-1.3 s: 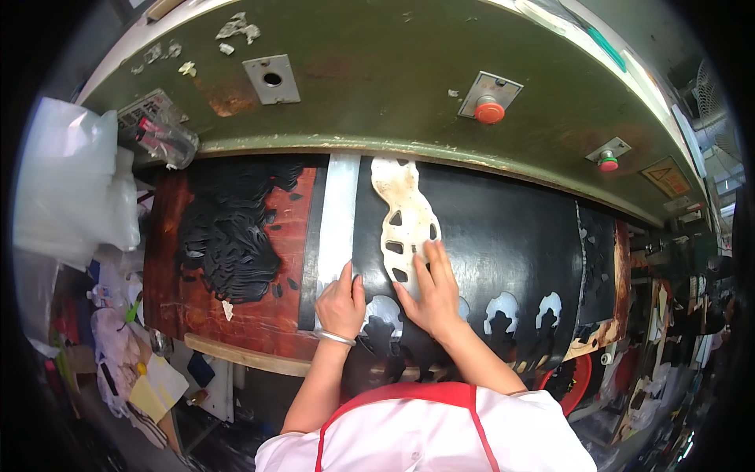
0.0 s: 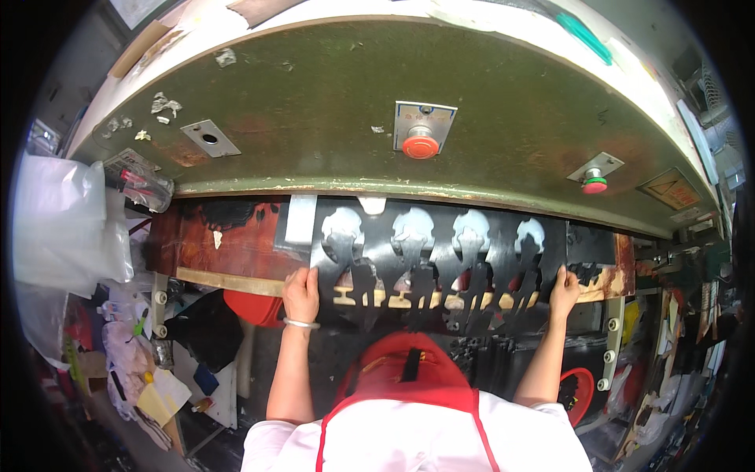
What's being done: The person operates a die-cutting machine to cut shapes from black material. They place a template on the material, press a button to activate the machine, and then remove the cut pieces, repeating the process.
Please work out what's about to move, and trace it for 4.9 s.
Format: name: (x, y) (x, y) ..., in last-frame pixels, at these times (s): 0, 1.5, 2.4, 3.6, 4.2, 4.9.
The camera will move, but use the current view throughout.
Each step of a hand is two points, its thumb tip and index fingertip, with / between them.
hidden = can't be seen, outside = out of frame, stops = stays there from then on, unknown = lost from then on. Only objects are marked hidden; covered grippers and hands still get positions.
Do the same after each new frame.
cream shoe-pattern cutting die: (373, 204) (464, 307) (425, 217) (425, 217) (427, 257) (467, 249)
large black material sheet: (436, 262) (424, 296) (424, 272) (464, 255) (425, 281) (423, 278)
red-brown wooden sliding table: (395, 254) (372, 301) (401, 270) (494, 261) (395, 286) (407, 285)
left hand: (314, 270)/(309, 283) (311, 383)/(314, 385) (305, 291)/(301, 288) (271, 275)/(270, 272) (321, 314)/(319, 285) (289, 320)/(281, 297)
right hand: (562, 270)/(557, 278) (463, 371)/(493, 330) (539, 218)/(569, 209) (548, 272)/(559, 272) (428, 315)/(458, 272) (450, 302)/(483, 278)

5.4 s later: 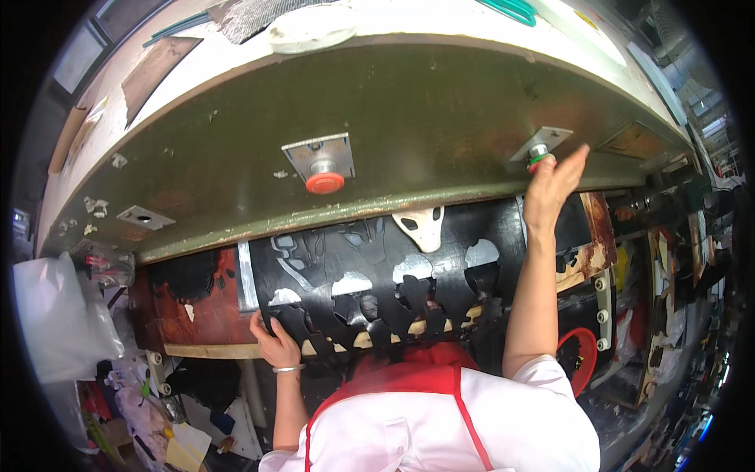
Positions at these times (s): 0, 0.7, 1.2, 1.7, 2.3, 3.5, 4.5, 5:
cream shoe-pattern cutting die: (420, 224) (420, 224) (420, 224) (433, 228) hidden (477, 262) (472, 263) (489, 260)
large black material sheet: (389, 271) (393, 242) (352, 273) (365, 282) (380, 292) hidden (393, 297) (387, 298)
red-brown wooden sliding table: (377, 277) (292, 263) (259, 295) (392, 317) stops
left hand: (272, 320)/(257, 311) (284, 270)/(277, 272) (284, 320)/(284, 321) (339, 325)/(318, 304) (336, 337)/(317, 315) unknown
right hand: (544, 156)/(586, 147) (526, 224)/(532, 229) (460, 243)/(484, 202) (467, 287)/(487, 255) (506, 313)/(520, 297) (476, 314)/(514, 276) (564, 302)/(569, 296) (497, 318)/(539, 285)

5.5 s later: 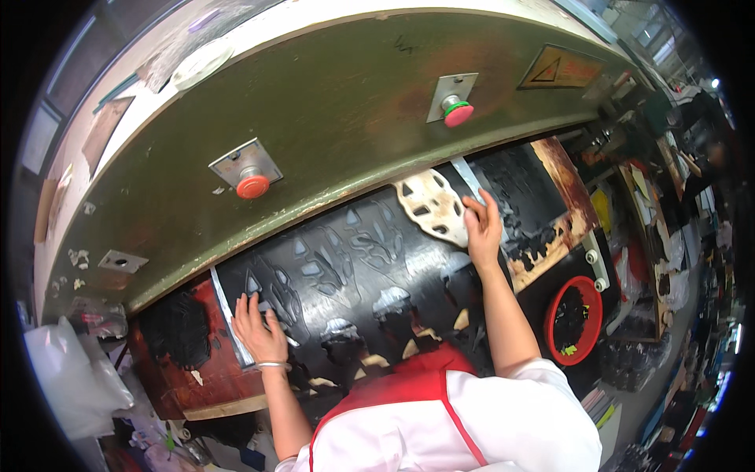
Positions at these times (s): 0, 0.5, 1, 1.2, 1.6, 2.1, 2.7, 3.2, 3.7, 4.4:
cream shoe-pattern cutting die: (431, 204) hidden hidden hidden (424, 210) (416, 236) (537, 251) (566, 258) (567, 281) (567, 281)
large black material sheet: (354, 277) (326, 276) (354, 230) (354, 233) (380, 250) (385, 271) (385, 271) (385, 271) (403, 264) (437, 264)
red-brown wooden sliding table: (354, 283) (341, 268) (394, 212) (391, 209) (429, 217) (453, 243) stops
left hand: (267, 314)/(253, 296) (229, 317)/(230, 312) (231, 291)/(228, 289) (260, 278)/(256, 273) (324, 276)/(317, 266) (346, 279)/(339, 266) (353, 288)/(346, 272) (347, 298)/(339, 281) (340, 318)/(333, 299) (475, 348)/(480, 329)
right hand: (463, 213)/(480, 190) (418, 111)/(488, 91) (442, 181)/(447, 186) (435, 182)/(439, 191) (464, 252)/(476, 245) (405, 279)/(428, 245) (506, 293)/(520, 255) (533, 278)/(561, 259) (485, 327)/(503, 295) (477, 320)/(495, 280)

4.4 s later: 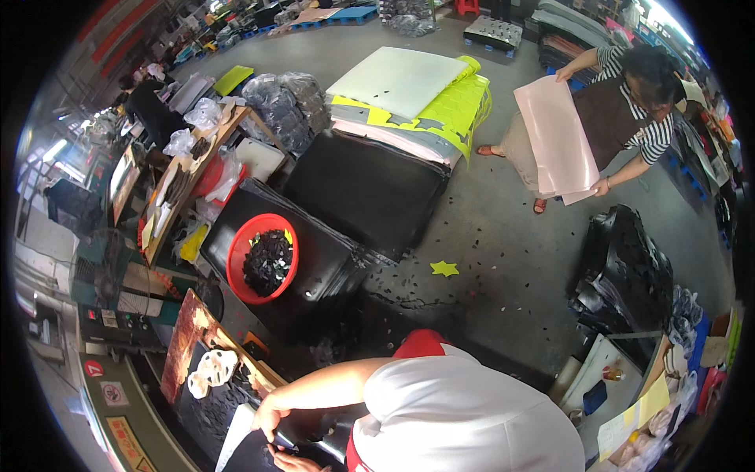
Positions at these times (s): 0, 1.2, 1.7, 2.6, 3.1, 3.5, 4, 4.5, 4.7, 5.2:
large black material sheet: (277, 448) (292, 464) outside outside outside outside outside outside outside outside
left hand: (280, 450)/(271, 446) outside outside outside unknown
right hand: (273, 439)/(249, 431) (293, 438)/(303, 437) (321, 450)/(327, 448) outside/(333, 470) (331, 465)/(337, 459) outside/(372, 468) outside outside outside outside

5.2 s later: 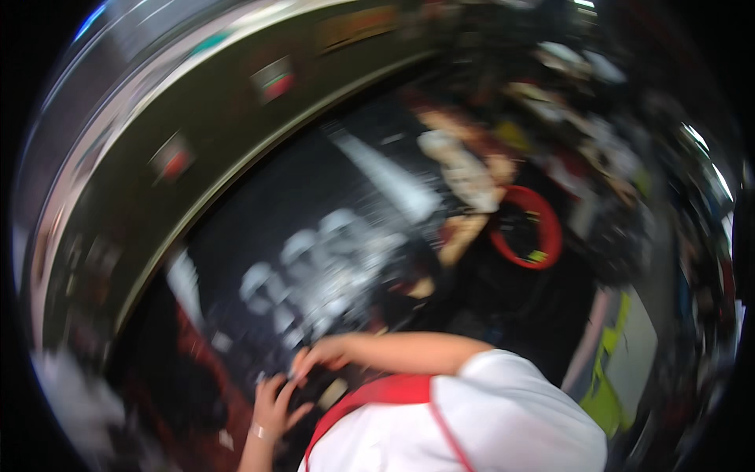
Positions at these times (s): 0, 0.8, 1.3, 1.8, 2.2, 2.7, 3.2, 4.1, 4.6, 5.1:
cream shoe-pattern cutting die: (460, 170) (460, 170) (460, 170) (460, 170) (460, 170) (460, 170) (459, 165) (462, 171) (440, 163) (231, 254)
large black material sheet: (301, 254) (311, 247) (295, 253) (296, 267) (293, 271) (293, 271) (300, 245) (326, 237) (309, 246) (296, 242)
bunch of black cut-out pieces: (148, 291) (221, 325) (136, 361) (77, 373) (111, 379) (194, 370) (203, 378) stops
left hand: (308, 406)/(295, 382) (235, 340)/(240, 331) (89, 374)/(84, 359) unknown
right hand: (301, 375)/(301, 381) (247, 346)/(268, 344) (284, 353)/(288, 350) (300, 338)/(310, 328) (320, 320)/(317, 317) (381, 254)/(382, 257) (473, 193)/(480, 178) (482, 185)/(456, 174) (466, 165)/(446, 161) (270, 289)/(263, 260)

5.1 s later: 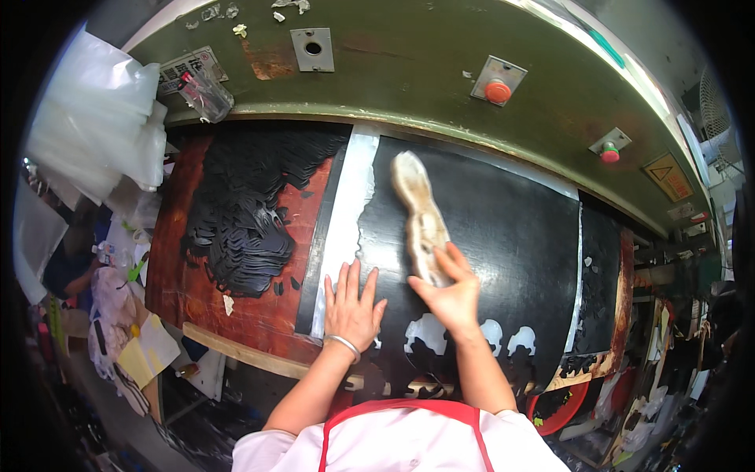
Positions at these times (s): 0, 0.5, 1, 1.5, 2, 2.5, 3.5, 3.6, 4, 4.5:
cream shoe-pattern cutting die: (422, 219) (418, 189) (434, 145) (434, 145) (434, 145) (438, 112) (477, 90) (480, 90) (493, 84) (492, 84)
large black material sheet: (466, 260) (469, 255) (465, 219) (455, 215) (465, 209) (473, 203) (467, 158) (469, 156) (446, 155) (481, 149)
red-brown wooden sliding table: (407, 260) (407, 260) (432, 223) (432, 219) (484, 213) (471, 193) (444, 152) (446, 149) (483, 165) (520, 168)
left hand: (383, 302)/(373, 270) (381, 272)/(379, 236) (347, 182)/(345, 169) (339, 201)/(331, 198) (304, 223)/(295, 223) (345, 175)/(348, 156) (375, 125)/(378, 108) (375, 118)/(379, 102) (347, 119)/(338, 123) (355, 109)/(345, 117)
right hand: (415, 281)/(435, 250) (391, 242)/(414, 213) (603, 179)/(624, 186) (581, 194)/(615, 194) (554, 249)/(557, 254) (382, 173)/(412, 136) (463, 134)/(493, 113) (474, 124)/(502, 112) (559, 92)/(594, 112) (548, 166)/(549, 177)

